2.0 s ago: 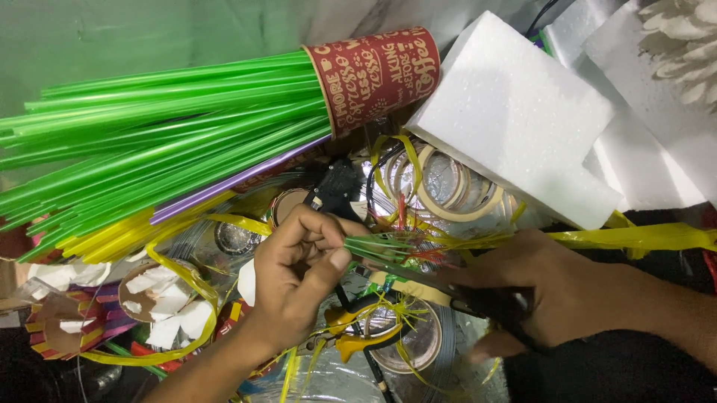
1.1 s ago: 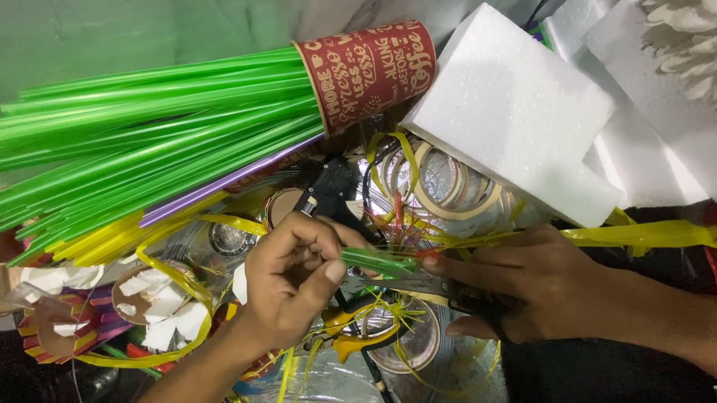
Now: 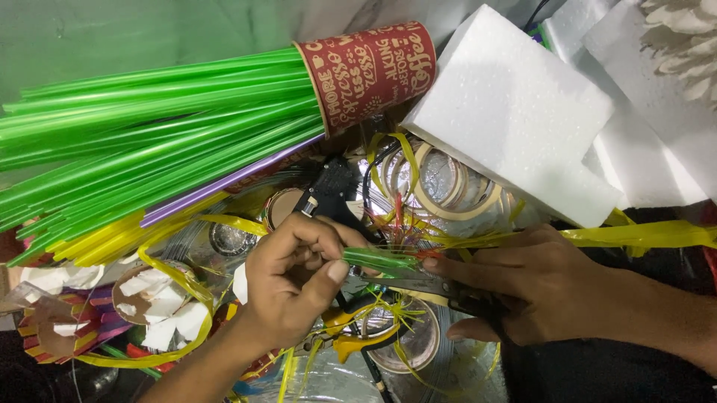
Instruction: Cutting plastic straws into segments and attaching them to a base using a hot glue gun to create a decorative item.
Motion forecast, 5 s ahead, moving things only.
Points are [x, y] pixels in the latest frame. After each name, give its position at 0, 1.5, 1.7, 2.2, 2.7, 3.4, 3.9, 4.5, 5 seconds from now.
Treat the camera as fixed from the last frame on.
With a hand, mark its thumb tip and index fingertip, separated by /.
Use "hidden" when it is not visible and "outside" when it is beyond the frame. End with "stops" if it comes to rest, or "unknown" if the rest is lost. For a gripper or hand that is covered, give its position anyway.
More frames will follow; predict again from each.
fringed green straw piece: [366, 259] [368, 258] [370, 258] [370, 258] [372, 258] [374, 257] [375, 254] stops
left hand: [343, 264]/[338, 258] [347, 263]/[340, 258] [348, 264]/[342, 259] [348, 265]/[341, 260] [350, 266]/[346, 261] [353, 266]/[349, 260] [355, 264]/[348, 258] [357, 263]/[352, 257] [357, 258]/[353, 252]
right hand: [447, 333]/[432, 260] [448, 327]/[431, 258] [449, 332]/[433, 257] [446, 326]/[432, 257] [446, 329]/[431, 258] [448, 331]/[432, 257] [447, 329]/[435, 256] [443, 325]/[432, 251] [442, 319]/[430, 251]

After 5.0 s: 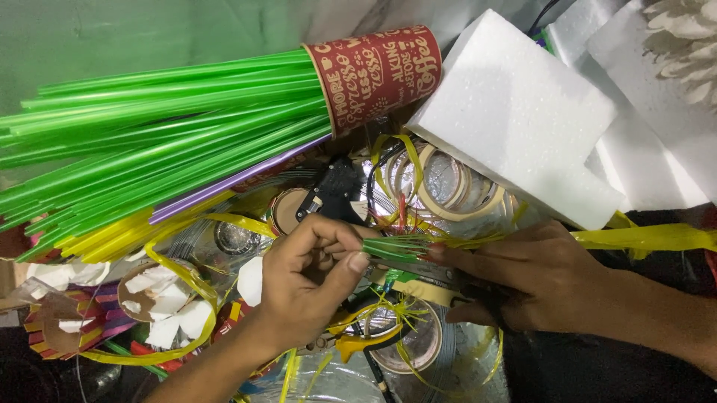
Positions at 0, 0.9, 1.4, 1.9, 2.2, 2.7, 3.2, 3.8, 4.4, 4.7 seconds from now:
fringed green straw piece: [383, 249] [387, 246] [389, 251] [390, 252] [391, 255] [390, 256] [393, 261] stops
left hand: [362, 257]/[359, 251] [367, 257]/[364, 252] [369, 261]/[369, 252] [376, 261]/[372, 254] [375, 265]/[376, 254] [376, 262]/[375, 254] [375, 263]/[379, 253] stops
right hand: [446, 319]/[434, 250] [439, 310]/[436, 244] [439, 308]/[437, 245] [442, 302]/[438, 245] [439, 304]/[438, 245] [441, 290]/[437, 241] [442, 292]/[435, 244] [443, 287]/[437, 241] [444, 288]/[438, 242] [450, 289]/[441, 244]

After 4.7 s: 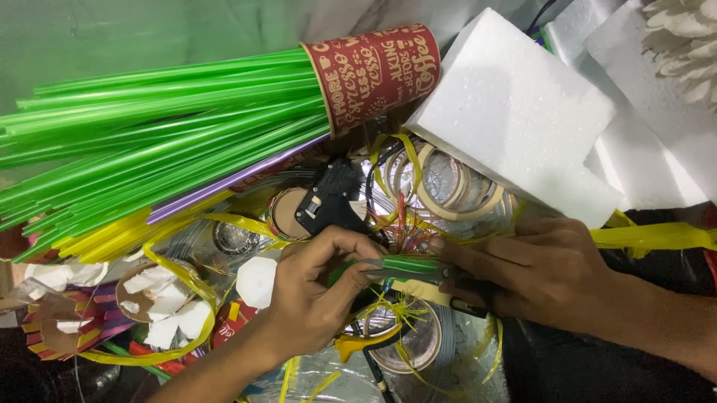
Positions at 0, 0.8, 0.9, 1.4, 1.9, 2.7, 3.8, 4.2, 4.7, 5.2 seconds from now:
black-handled scissors: [454, 278] [457, 278] [459, 278] [460, 295] [470, 297] stops
fringed green straw piece: [391, 265] [356, 233] [346, 226] [365, 243] [365, 240] [371, 236] stops
left hand: [371, 261]/[379, 258] [337, 243]/[341, 245] [323, 239]/[328, 238] [344, 249]/[345, 250] [342, 244]/[343, 245] [354, 242]/[352, 247] stops
right hand: [449, 289]/[440, 243] [445, 317]/[430, 250] [447, 320]/[432, 250] [486, 369]/[435, 276] [501, 373]/[430, 297] [498, 379]/[437, 306] [495, 379]/[431, 310] [495, 378]/[432, 310] [493, 377]/[433, 308] [490, 373]/[433, 308]

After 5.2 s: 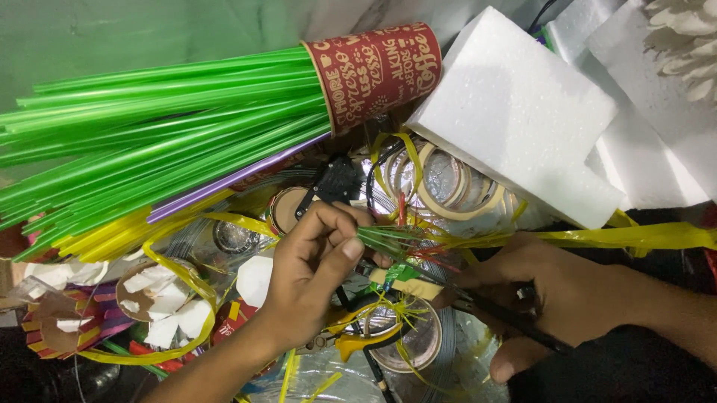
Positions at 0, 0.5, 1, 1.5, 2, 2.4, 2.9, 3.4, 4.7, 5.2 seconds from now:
fringed green straw piece: [374, 237] [375, 237] [375, 237] [375, 237] [376, 241] [377, 239] [376, 239] [377, 239] [356, 233] [354, 235]
left hand: [358, 243]/[355, 246] [359, 242]/[355, 245] [358, 242]/[355, 245] [360, 243]/[357, 246] [357, 247]/[355, 242] [360, 239]/[356, 242] [358, 239]/[353, 247] [358, 241]/[356, 248] [334, 234]/[340, 236] [331, 238]/[339, 241]
right hand: [491, 372]/[433, 308] [486, 376]/[433, 312] [485, 373]/[432, 306] [486, 373]/[433, 307] [483, 371]/[431, 304] [485, 374]/[425, 304] [489, 369]/[431, 307] [488, 374]/[429, 308] [500, 377]/[434, 306] [515, 386]/[439, 321]

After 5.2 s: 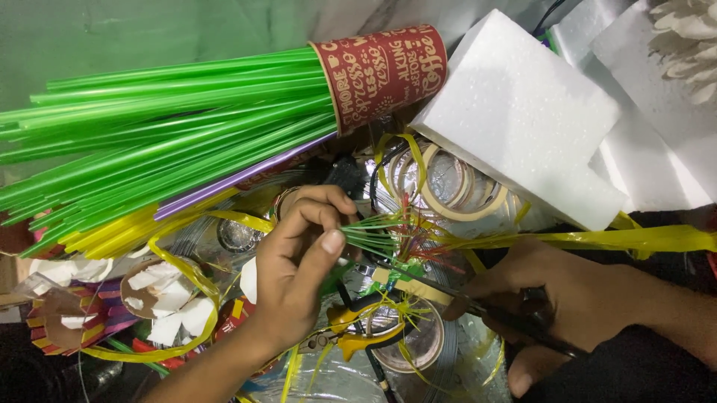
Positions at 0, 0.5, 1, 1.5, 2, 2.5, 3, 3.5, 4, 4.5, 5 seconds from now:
black-handled scissors: [481, 308] [481, 306] [480, 304] [476, 302] [473, 300] [472, 299] [470, 298] [470, 298] [472, 299] [480, 309] [481, 311]
fringed green straw piece: [358, 234] [367, 235] [374, 239] [384, 243] [385, 243] [385, 241] [385, 240] [385, 240] [385, 243] [386, 266] [392, 272]
left hand: [336, 236]/[343, 240] [346, 234]/[347, 244] [355, 238]/[353, 245] [366, 246]/[364, 248] [365, 245]/[363, 242] [365, 241]/[365, 238] [366, 239]/[363, 237] [364, 239]/[364, 236] [363, 244]/[365, 238] [373, 269]/[384, 249] [375, 270]/[386, 255]
right hand: [518, 384]/[442, 320] [507, 383]/[441, 316] [508, 380]/[443, 316] [501, 374]/[437, 312] [494, 375]/[436, 314] [492, 373]/[431, 304] [490, 369]/[435, 302] [488, 369]/[436, 304] [490, 373]/[434, 307] [517, 389]/[434, 321] [523, 393]/[437, 323]

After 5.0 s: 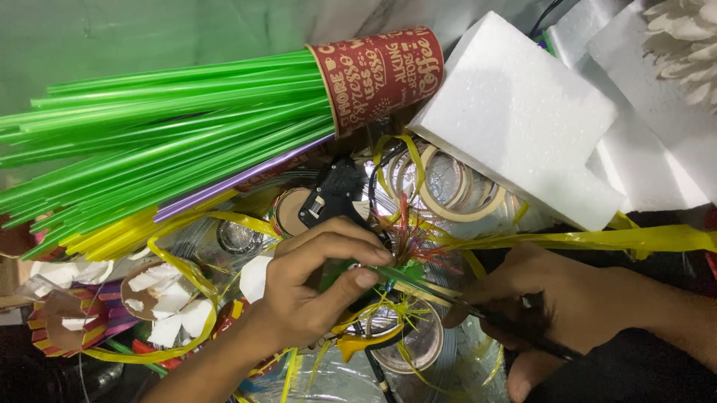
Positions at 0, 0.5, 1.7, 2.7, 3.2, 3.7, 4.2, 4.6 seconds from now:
left hand: [372, 271]/[384, 256] [372, 270]/[386, 251] [381, 271]/[391, 252] [383, 271]/[393, 253] [382, 271]/[392, 252] [388, 271]/[399, 256] [389, 274]/[396, 256] [367, 266]/[372, 248]
right hand: [519, 393]/[435, 324] [516, 388]/[432, 324] [509, 383]/[438, 324] [501, 386]/[436, 318] [494, 382]/[440, 320] [496, 385]/[439, 319] [492, 379]/[437, 316] [509, 392]/[439, 322]

